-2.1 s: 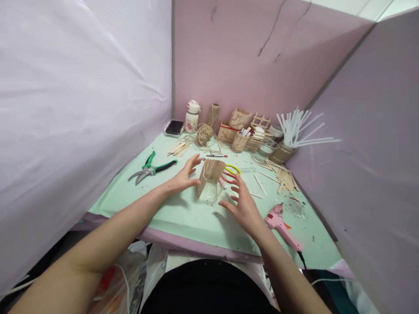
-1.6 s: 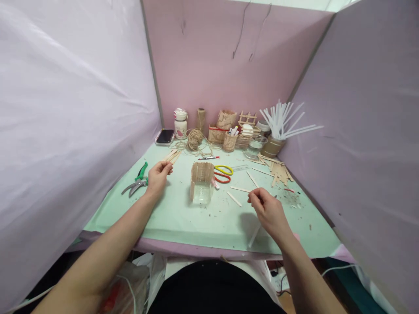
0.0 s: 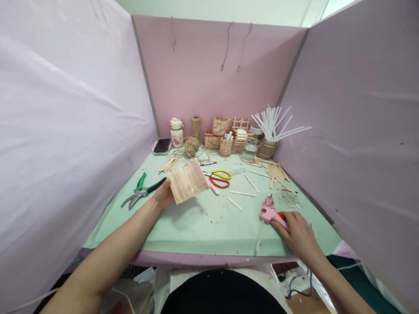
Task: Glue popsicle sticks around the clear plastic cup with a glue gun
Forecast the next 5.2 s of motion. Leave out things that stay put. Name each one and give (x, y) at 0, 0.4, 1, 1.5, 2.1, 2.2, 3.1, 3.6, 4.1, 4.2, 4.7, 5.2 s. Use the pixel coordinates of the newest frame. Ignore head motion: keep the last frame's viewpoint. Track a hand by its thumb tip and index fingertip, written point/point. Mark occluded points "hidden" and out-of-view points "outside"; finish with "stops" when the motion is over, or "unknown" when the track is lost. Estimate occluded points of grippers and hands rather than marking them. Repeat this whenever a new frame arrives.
clear plastic cup partly covered with popsicle sticks: (187, 181) (188, 180) (200, 186) stops
pink hot glue gun: (272, 215) (283, 208) (284, 210) stops
wooden popsicle stick: hidden hidden hidden hidden hidden hidden hidden (195, 168) (195, 178) (195, 179) (181, 171) (168, 171)
left hand: (169, 177)/(192, 166) (173, 179)/(189, 168) (198, 192)/(195, 159) (199, 196)/(194, 163) (198, 196)/(197, 167) (198, 196)/(197, 167) (179, 165)/(184, 164) (169, 163)/(175, 167) (189, 180)/(193, 174) (188, 179)/(193, 175) (179, 171)/(180, 169) (170, 164)/(172, 166)
right hand: (273, 218)/(278, 215) (282, 210)/(289, 210) (249, 190)/(249, 184) (238, 194)/(240, 190) (269, 167)/(270, 164) (270, 166)/(272, 162) (252, 162)/(254, 158) (206, 172)/(201, 174) (203, 181)/(202, 177) (204, 181)/(204, 176) (215, 175)/(214, 178) (223, 174)/(220, 188)

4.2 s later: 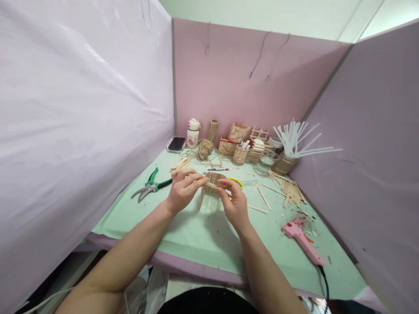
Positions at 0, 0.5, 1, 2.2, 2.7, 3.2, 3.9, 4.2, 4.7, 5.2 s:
pink hot glue gun: (301, 239) (301, 239) (301, 239) (301, 239) (301, 239) (301, 239) (297, 230) (295, 224) (235, 243) (221, 247)
wooden popsicle stick: (210, 184) (197, 172) (183, 170) (209, 197) (211, 200) (206, 211) (198, 204) (197, 205) (198, 221) (197, 220)
left hand: (202, 182)/(208, 179) (195, 172)/(196, 170) (186, 163)/(187, 166) (204, 184)/(199, 192) (198, 202)/(202, 198) (200, 217)/(208, 214) (194, 201)/(197, 196) (194, 202)/(193, 189) (191, 220)/(192, 219) (192, 220)/(194, 212)
right hand: (219, 187)/(220, 182) (232, 183)/(229, 186) (241, 184)/(235, 198) (217, 204)/(218, 211) (202, 217)/(205, 223) (206, 230)/(208, 239) (295, 240)/(306, 242) (297, 227)/(301, 235) (241, 257)/(237, 242) (223, 250)/(222, 248)

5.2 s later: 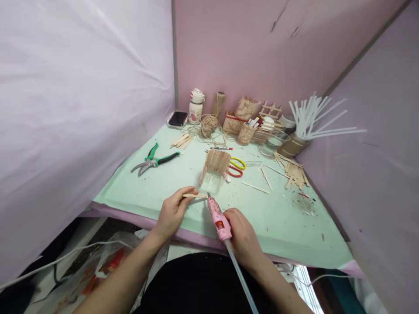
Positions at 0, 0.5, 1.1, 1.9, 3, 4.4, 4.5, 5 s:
pink hot glue gun: (220, 221) (209, 220) stops
right hand: (222, 224)/(220, 222) (213, 227)/(211, 224) (212, 226)/(214, 226) (214, 226)/(215, 227) stops

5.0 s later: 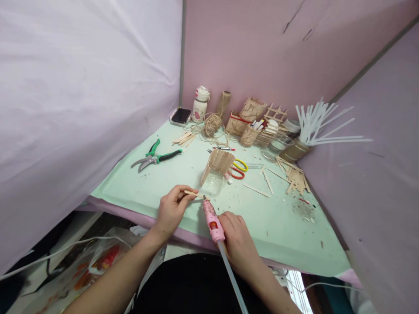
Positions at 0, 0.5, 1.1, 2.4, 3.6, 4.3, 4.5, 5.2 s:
pink hot glue gun: (213, 222) (212, 223) (215, 220) (214, 221) (215, 221) (226, 217) (226, 217) (218, 221)
right hand: (216, 227)/(215, 232) (215, 229)/(213, 230) (219, 228)/(218, 231) (217, 230)/(218, 232) (219, 229)/(219, 233) (223, 223)/(222, 226) (224, 223)/(224, 227) (217, 228)/(218, 230)

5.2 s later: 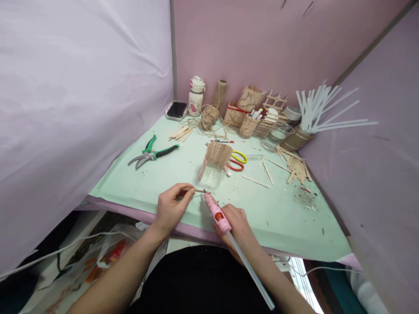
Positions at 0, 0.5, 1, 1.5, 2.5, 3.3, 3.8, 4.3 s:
pink hot glue gun: (217, 214) (221, 213) (217, 218) (219, 215) (223, 213) (230, 205) stops
left hand: (193, 190)/(194, 187) (193, 190)/(193, 187) (194, 191)/(193, 188) (192, 190)/(193, 187) (189, 188)/(192, 185) (188, 197)/(192, 194) stops
right hand: (216, 220)/(217, 222) (220, 220)/(220, 222) (218, 224)/(218, 227) (219, 222)/(219, 224) (223, 218)/(222, 223) (227, 209)/(221, 217) (227, 207)/(220, 215) (226, 207)/(219, 213)

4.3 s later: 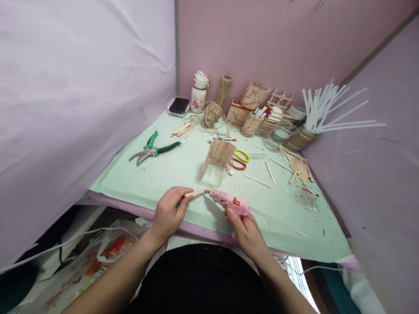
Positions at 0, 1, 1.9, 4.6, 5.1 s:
pink hot glue gun: (231, 203) (233, 202) hidden hidden (259, 205)
left hand: (190, 195)/(194, 192) (190, 195)/(193, 191) (191, 202)/(199, 196) (192, 203)/(200, 198) (184, 198)/(189, 194)

